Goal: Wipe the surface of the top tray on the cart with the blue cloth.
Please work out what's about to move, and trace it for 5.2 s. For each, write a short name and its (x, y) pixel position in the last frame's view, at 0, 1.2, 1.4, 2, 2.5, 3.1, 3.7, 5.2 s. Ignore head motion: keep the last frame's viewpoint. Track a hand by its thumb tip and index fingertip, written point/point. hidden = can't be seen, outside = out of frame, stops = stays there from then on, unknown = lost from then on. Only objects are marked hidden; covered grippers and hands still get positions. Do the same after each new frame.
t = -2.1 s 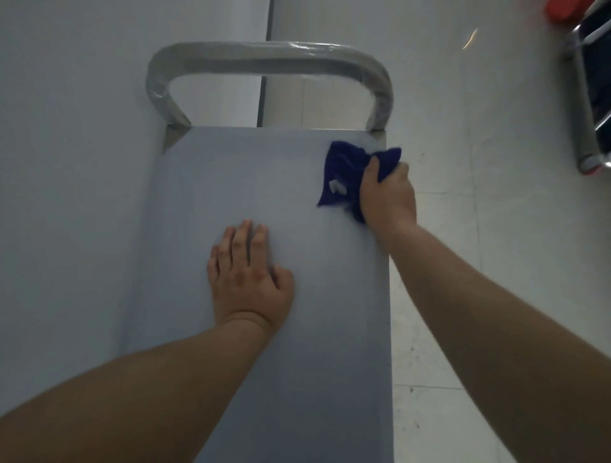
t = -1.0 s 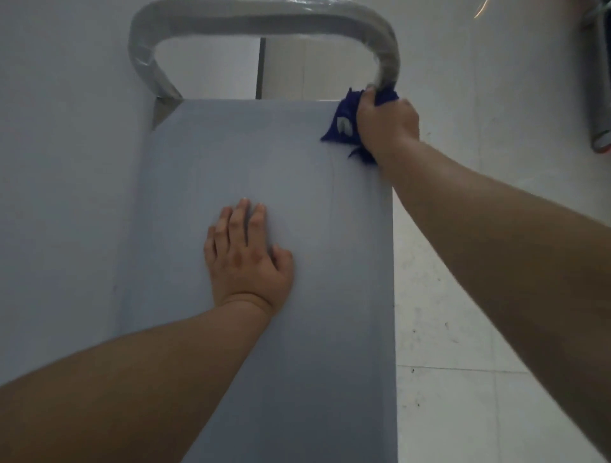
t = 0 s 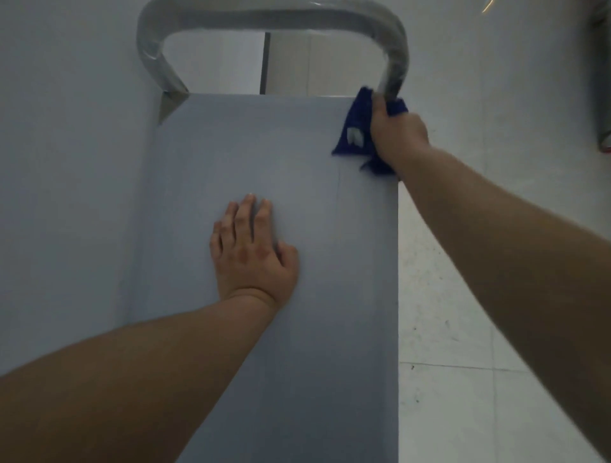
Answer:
blue cloth: (366, 131) (365, 208) (366, 127) (360, 264) (359, 333) hidden hidden (360, 369)
right hand: (377, 93)/(389, 129) (370, 171)/(375, 199) (371, 89)/(386, 123) (361, 229)/(371, 245) (360, 302)/(369, 320) unknown

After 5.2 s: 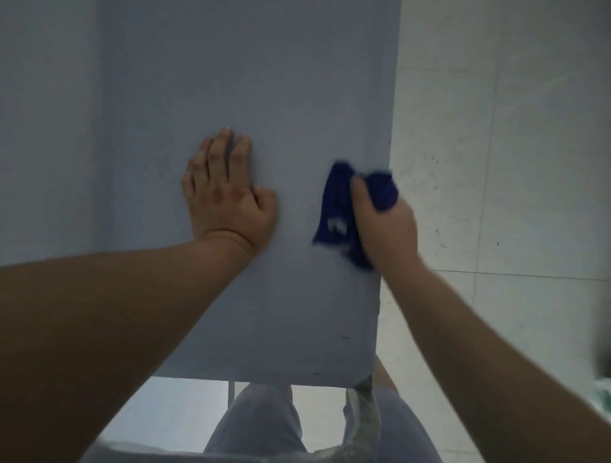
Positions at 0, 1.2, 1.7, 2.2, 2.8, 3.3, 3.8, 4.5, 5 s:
blue cloth: (347, 210) (342, 279) (342, 324) (345, 329) (348, 335) (352, 237) (360, 72) (344, 355) (358, 129)
right hand: (354, 187)/(358, 213) (344, 257)/(351, 267) (339, 288)/(350, 295) unknown

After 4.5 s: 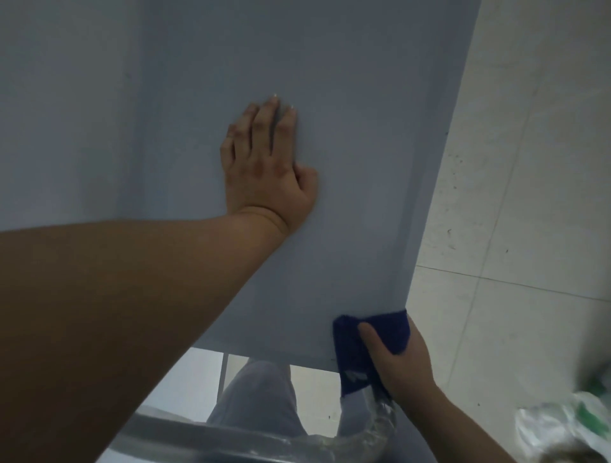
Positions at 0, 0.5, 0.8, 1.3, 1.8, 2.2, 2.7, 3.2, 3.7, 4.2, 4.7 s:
blue cloth: (363, 347) (414, 119) (423, 71) (362, 86) (352, 86) (339, 95) (310, 214) (306, 208) (248, 278) (213, 321) (280, 342)
left hand: (297, 167)/(283, 110) (298, 168)/(284, 111) (298, 167)/(283, 112) (306, 154)/(281, 107) (308, 154)/(281, 110) (294, 149)/(276, 119) (317, 268)/(278, 256) (322, 177)/(283, 205) (261, 256)/(222, 291) (204, 331)/(224, 345) (276, 359)/(292, 352)
right hand: (358, 321)/(373, 310) (448, 74)/(458, 86) (399, 78)/(415, 83) (302, 118)/(318, 123) (296, 130)/(315, 128) (295, 128)/(298, 133) (293, 205)/(283, 220) (294, 103)/(296, 101) stops

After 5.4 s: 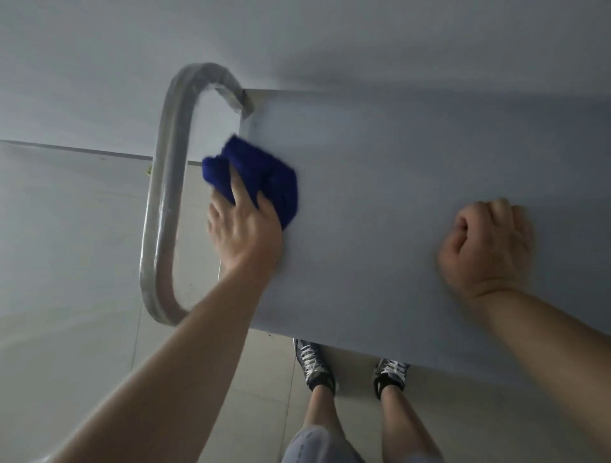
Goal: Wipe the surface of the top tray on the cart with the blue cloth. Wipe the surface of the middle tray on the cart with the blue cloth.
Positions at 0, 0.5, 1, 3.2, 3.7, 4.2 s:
blue cloth: (254, 181) (278, 254) (277, 255) hidden (403, 341) (426, 310)
left hand: (259, 194)/(229, 170) (298, 270)/(270, 241) (296, 270)/(270, 238) unknown
right hand: (465, 233)/(465, 230) (466, 233)/(464, 228) (467, 229)/(464, 225) (443, 312)/(435, 318) (443, 304)/(446, 314) (451, 311)/(435, 310)

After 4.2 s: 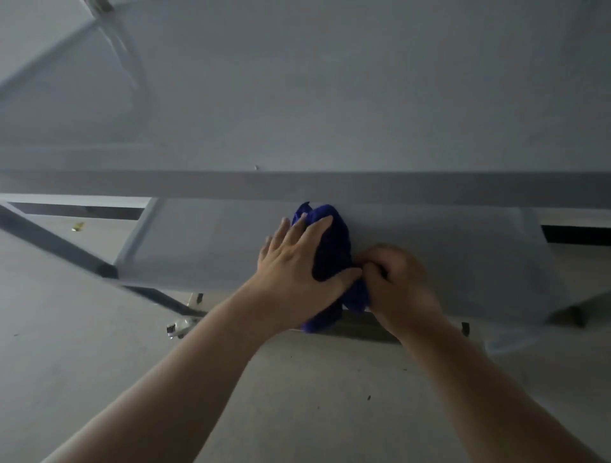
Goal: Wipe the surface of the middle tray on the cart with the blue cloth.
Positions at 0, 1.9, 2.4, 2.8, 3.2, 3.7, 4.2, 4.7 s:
blue cloth: (327, 263) (228, 222) (282, 233) (299, 249) (233, 211) (347, 231) (244, 207) (273, 241)
left hand: (355, 277)/(331, 218) (226, 191)/(225, 214) (320, 243)/(289, 198) (298, 250)/(297, 240) (254, 206)/(233, 187) (358, 248)/(360, 222) (274, 191)/(243, 182) (282, 255)/(272, 223)
right hand: (368, 266)/(347, 275) (374, 248)/(369, 250) (376, 241)/(373, 247) (393, 242)/(376, 246) (395, 239)/(378, 244) (403, 239)/(385, 241) (386, 235)/(374, 238) (382, 238)/(371, 244)

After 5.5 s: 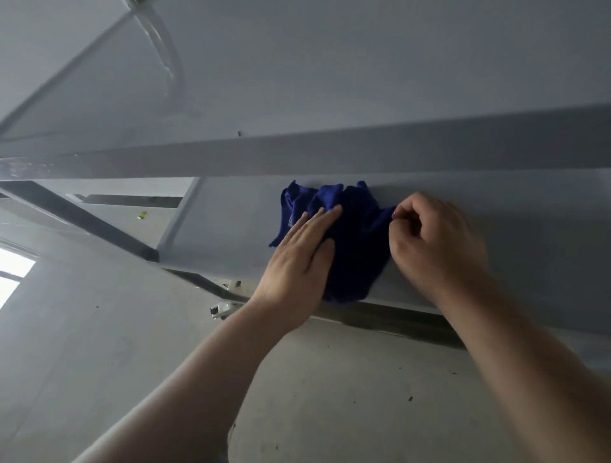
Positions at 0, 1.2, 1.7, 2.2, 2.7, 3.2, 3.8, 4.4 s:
blue cloth: (336, 239) (230, 212) (229, 224) (235, 222) (201, 204) (332, 202) (219, 164) (234, 144)
left hand: (328, 239)/(337, 206) (277, 214)/(268, 187) (281, 220)/(273, 205) (282, 210)/(279, 190) (226, 184)/(219, 164) (372, 216)/(381, 187) (231, 157)/(226, 143) (242, 138)/(243, 125)
right hand: (401, 222)/(395, 225) (394, 231)/(395, 229) (394, 240)/(394, 236) (342, 259)/(367, 239) (318, 303)/(319, 217) (378, 181)/(380, 204) (370, 209)/(391, 171) (368, 210)/(391, 173)

